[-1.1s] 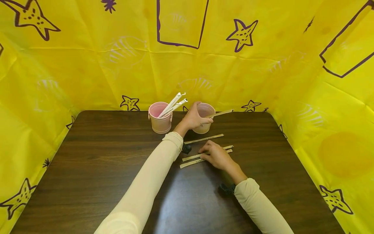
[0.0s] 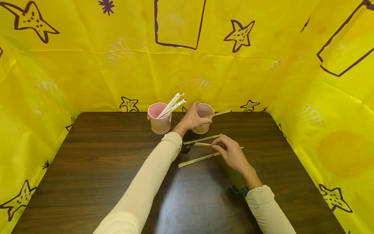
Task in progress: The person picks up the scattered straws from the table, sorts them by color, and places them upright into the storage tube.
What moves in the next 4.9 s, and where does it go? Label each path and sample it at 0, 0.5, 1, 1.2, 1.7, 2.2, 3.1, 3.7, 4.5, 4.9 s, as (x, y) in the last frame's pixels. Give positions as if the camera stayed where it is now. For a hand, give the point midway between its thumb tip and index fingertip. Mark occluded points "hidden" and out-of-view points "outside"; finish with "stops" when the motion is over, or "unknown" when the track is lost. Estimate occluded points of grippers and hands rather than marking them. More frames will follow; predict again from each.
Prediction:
brown paper-wrapped straw: (219, 146) (228, 132) (238, 118) (233, 117) (220, 115) (211, 114) stops
right hand: (211, 147) (224, 132) (239, 117) (235, 116) (222, 113) (215, 111) (209, 132) (195, 159) (193, 167) (195, 164)

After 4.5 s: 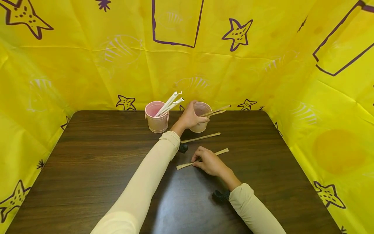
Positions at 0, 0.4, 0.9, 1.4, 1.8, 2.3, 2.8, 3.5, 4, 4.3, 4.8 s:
brown paper-wrapped straw: (203, 159) (204, 157) (217, 151) (227, 130) (232, 118) (222, 115) (214, 110) (213, 115) stops
right hand: (191, 165) (193, 162) (204, 153) (226, 130) (237, 118) (226, 113) (217, 107) (215, 113) (203, 137) (194, 145) (192, 145)

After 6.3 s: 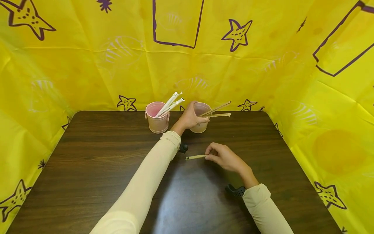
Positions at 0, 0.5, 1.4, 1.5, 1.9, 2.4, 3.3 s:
brown paper-wrapped straw: (209, 155) (217, 135) (229, 122) (226, 121) (229, 114) (221, 109) (212, 109)
right hand: (204, 158) (212, 138) (227, 120) (226, 119) (229, 112) (217, 105) (207, 107)

